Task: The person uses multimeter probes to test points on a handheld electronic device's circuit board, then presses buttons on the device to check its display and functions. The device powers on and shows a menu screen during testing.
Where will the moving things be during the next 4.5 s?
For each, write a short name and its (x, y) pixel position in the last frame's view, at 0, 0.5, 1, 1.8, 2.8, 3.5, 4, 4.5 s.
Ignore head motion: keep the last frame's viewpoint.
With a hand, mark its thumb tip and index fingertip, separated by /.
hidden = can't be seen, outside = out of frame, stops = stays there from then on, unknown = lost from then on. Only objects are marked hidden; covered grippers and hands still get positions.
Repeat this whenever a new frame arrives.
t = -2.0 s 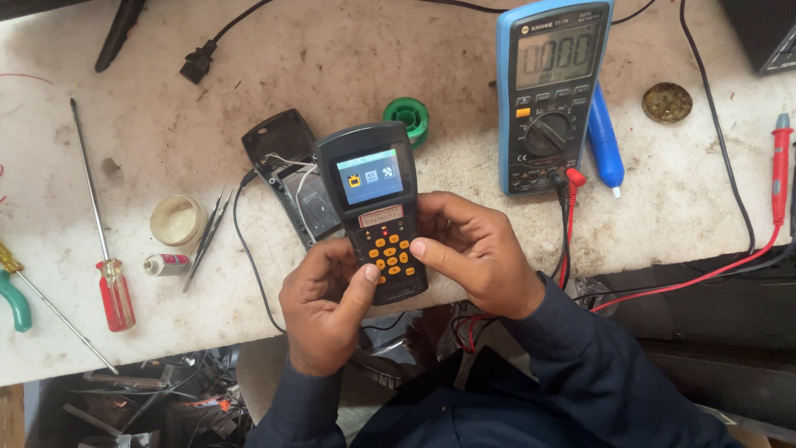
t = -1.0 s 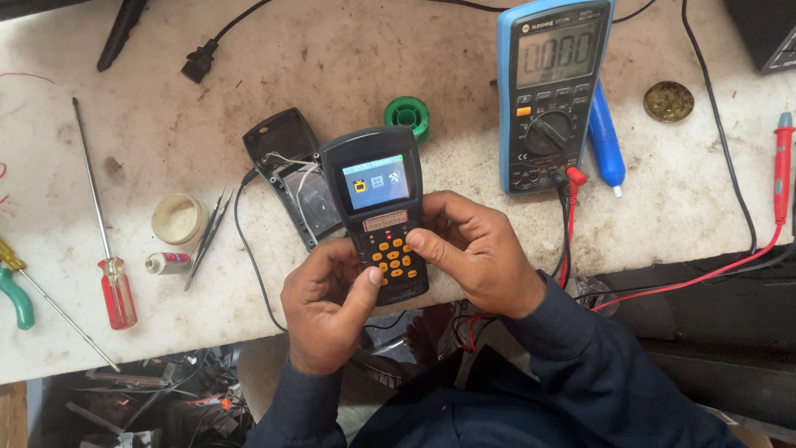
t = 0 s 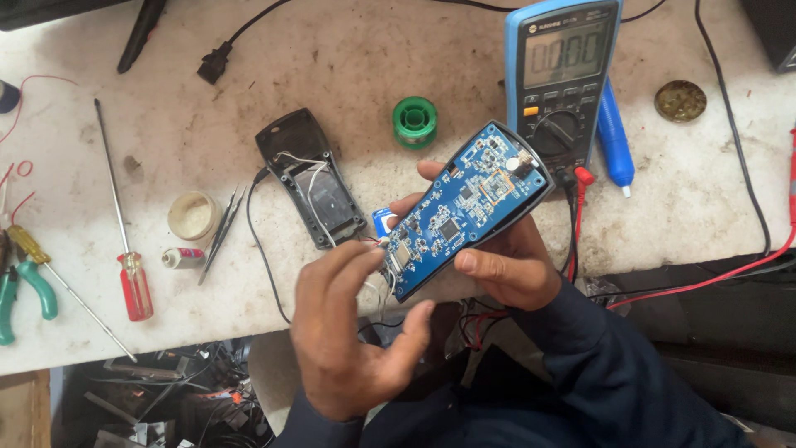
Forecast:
black handheld meter with orange buttons and exposed blue circuit board: (464, 209) (433, 208) (412, 207) (411, 218) (402, 216) (405, 209) stops
left hand: (420, 303)/(374, 253) (407, 289)/(392, 256) (396, 276)/(377, 248) (404, 282)/(385, 246) (397, 272)/(386, 245) (398, 263)/(389, 238) (401, 261)/(393, 238) (393, 261)/(385, 236)
right hand: (460, 260)/(430, 165) (431, 252)/(421, 197) (441, 231)/(426, 217) (440, 234)/(426, 228) (441, 234)/(415, 204) (437, 258)/(416, 193) (436, 255)/(414, 196) (436, 256)/(412, 185)

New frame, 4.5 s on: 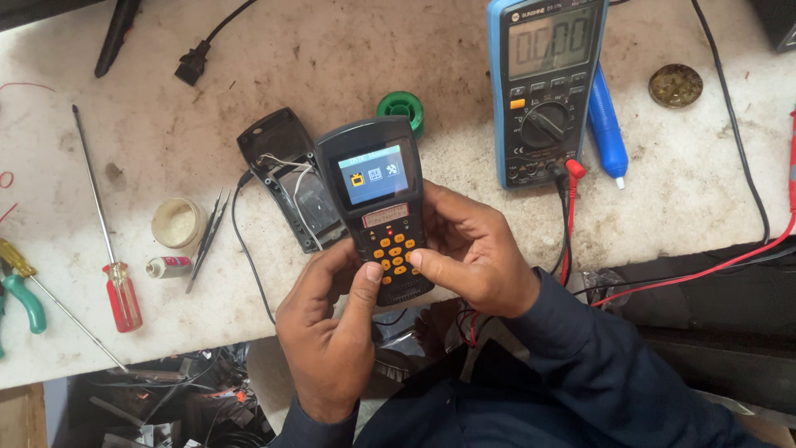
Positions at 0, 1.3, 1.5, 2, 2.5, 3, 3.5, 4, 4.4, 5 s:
black handheld meter with orange buttons and exposed blue circuit board: (381, 209) (366, 204) (365, 203) (428, 217) (383, 203) (416, 208) (430, 221) stops
left hand: (374, 266)/(364, 240) (364, 263)/(353, 239) (363, 263)/(349, 237) (397, 278)/(376, 246) (344, 257)/(329, 229) (371, 278)/(359, 247) (315, 282)/(304, 242) (351, 262)/(344, 246) (346, 259)/(344, 251) (350, 254)/(349, 250)
right hand: (418, 259)/(391, 185) (402, 249)/(385, 201) (402, 251)/(385, 193) (475, 234)/(416, 163) (440, 222)/(404, 166) (418, 263)/(407, 148) (450, 274)/(412, 151) (445, 278)/(411, 147) (441, 274)/(410, 145) (430, 268)/(408, 148)

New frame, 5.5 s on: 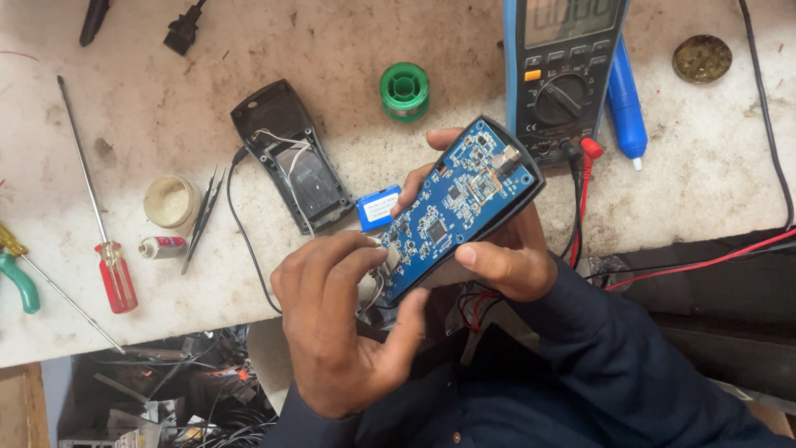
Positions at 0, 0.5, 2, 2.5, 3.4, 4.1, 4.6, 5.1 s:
black handheld meter with orange buttons and exposed blue circuit board: (455, 208) (450, 206) (389, 176) (400, 178) (406, 181) (398, 182) (395, 180) (385, 178)
left hand: (416, 296)/(379, 256) (401, 292)/(373, 256) (396, 253)/(388, 250) (407, 261)/(398, 253) (416, 259)/(402, 254) (405, 261)/(397, 246) (390, 256)/(368, 225) (372, 251)/(368, 226)
right hand: (459, 251)/(436, 136) (449, 250)/(441, 130) (413, 227)/(403, 179) (410, 236)/(405, 179) (420, 232)/(412, 175) (432, 216)/(414, 185) (427, 213)/(410, 154) (426, 216)/(411, 129)

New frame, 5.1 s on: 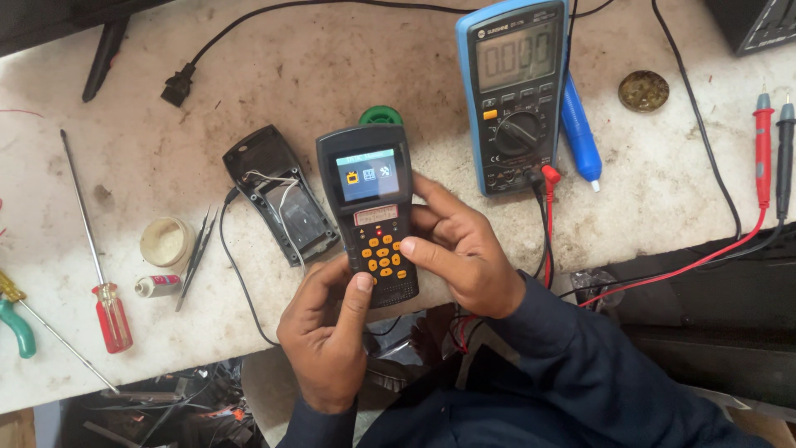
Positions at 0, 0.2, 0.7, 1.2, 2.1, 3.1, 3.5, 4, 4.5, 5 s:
left hand: (364, 279)/(359, 257) (359, 275)/(351, 249) (380, 278)/(332, 228) (408, 292)/(323, 218) (359, 268)/(340, 238) (364, 269)/(346, 239) (375, 269)/(354, 239) (381, 278)/(350, 238) (388, 269)/(355, 238) (374, 269)/(353, 238)
right hand: (409, 246)/(393, 170) (404, 244)/(392, 169) (398, 246)/(389, 161) (397, 243)/(395, 150) (397, 253)/(387, 163) (393, 260)/(390, 164) stops

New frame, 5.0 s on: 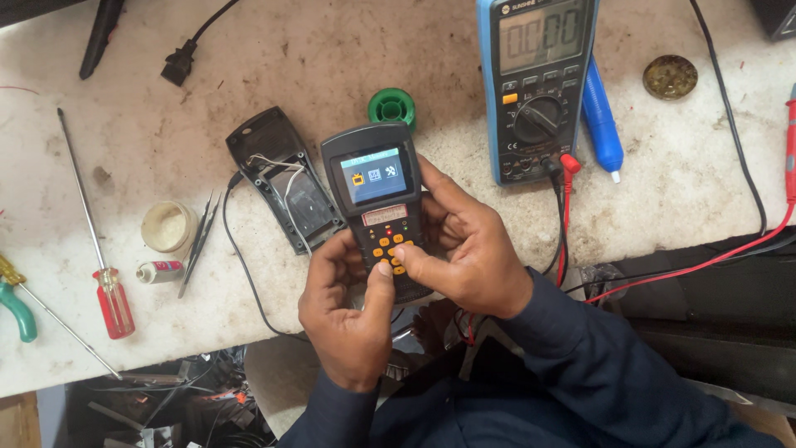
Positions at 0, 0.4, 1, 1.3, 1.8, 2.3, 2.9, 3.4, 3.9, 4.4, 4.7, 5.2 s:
left hand: (385, 263)/(363, 230) (385, 266)/(364, 234) (377, 287)/(354, 233) (383, 280)/(360, 232) stops

